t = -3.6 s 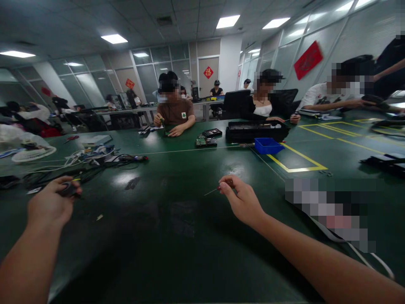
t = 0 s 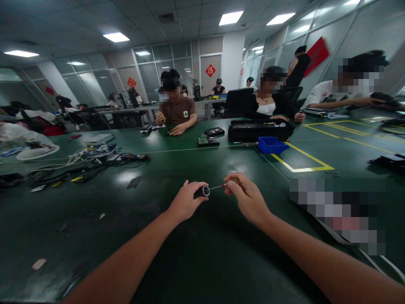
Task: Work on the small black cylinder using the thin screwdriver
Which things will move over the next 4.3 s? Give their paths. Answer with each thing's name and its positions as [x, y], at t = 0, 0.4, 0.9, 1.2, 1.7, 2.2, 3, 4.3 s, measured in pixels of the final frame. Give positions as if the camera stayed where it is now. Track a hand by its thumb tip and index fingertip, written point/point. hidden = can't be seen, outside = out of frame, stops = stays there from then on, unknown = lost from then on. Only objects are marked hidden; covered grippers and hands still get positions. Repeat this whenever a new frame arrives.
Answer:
right hand: [228, 181]/[224, 183] [234, 171]/[229, 175] [231, 173]/[227, 176] [228, 177]/[226, 181] [226, 180]/[224, 186] [226, 179]/[226, 176] [232, 174]/[228, 178] [230, 180]/[227, 180]

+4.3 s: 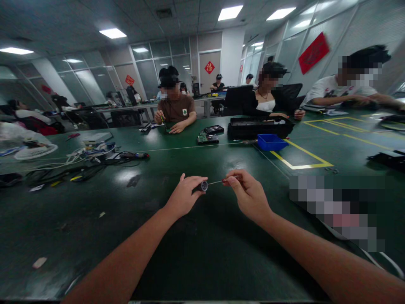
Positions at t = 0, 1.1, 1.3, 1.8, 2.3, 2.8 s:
small black cylinder with silver rim: [201, 187] [200, 186] [201, 188] [201, 189] [190, 176] [206, 198]
left hand: [203, 190]/[208, 179] [201, 190]/[207, 179] [201, 190]/[207, 180] [202, 192]/[207, 181] [193, 176]/[195, 172] [210, 204]/[210, 197]

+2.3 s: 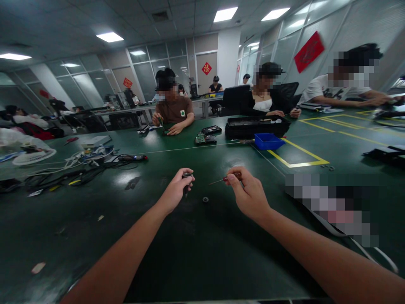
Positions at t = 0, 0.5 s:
small black cylinder with silver rim: [187, 177] [204, 198]
left hand: [191, 177]/[193, 173] [208, 204]/[208, 198]

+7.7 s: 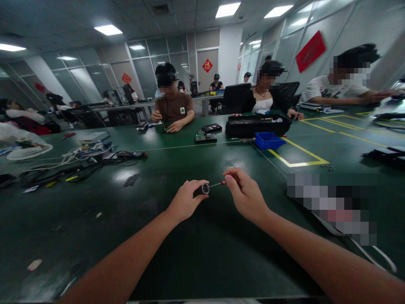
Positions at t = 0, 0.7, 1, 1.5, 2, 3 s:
small black cylinder with silver rim: [202, 189] [201, 188] [201, 190] [201, 190] [200, 190] [189, 178]
left hand: [207, 195]/[210, 183] [204, 193]/[208, 181] [203, 194]/[209, 182] [203, 194]/[209, 182] [203, 195]/[207, 183] [201, 177]/[198, 179]

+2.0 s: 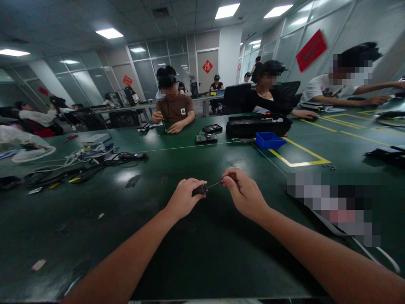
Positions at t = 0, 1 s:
small black cylinder with silver rim: [201, 190] [190, 178]
left hand: [204, 195]/[208, 183] [201, 178]/[199, 179]

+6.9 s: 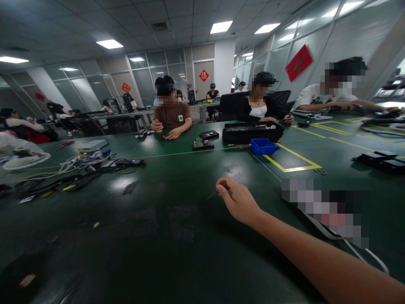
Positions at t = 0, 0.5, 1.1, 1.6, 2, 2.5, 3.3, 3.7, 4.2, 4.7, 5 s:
thin red-handled screwdriver: [215, 193] [214, 193] [215, 193] [216, 192] [214, 189] [214, 188] [219, 187] [217, 186] [216, 191] [219, 185] [221, 179]
small black cylinder with silver rim: hidden hidden [81, 193] [182, 187] [194, 195] [196, 194] [198, 194] [198, 195] [199, 197] [197, 195] [196, 191]
small round gray insert: hidden hidden hidden hidden hidden hidden hidden hidden hidden [205, 197] [227, 211]
right hand: [218, 187]/[216, 188] [218, 187]/[216, 189] [218, 187]/[216, 188] [220, 186]/[217, 187] [222, 184]/[218, 181] [221, 185]/[217, 184] [228, 174]/[224, 180] [224, 178]/[220, 181] [222, 182]/[218, 186] [228, 173]/[224, 179] [229, 173]/[225, 175]

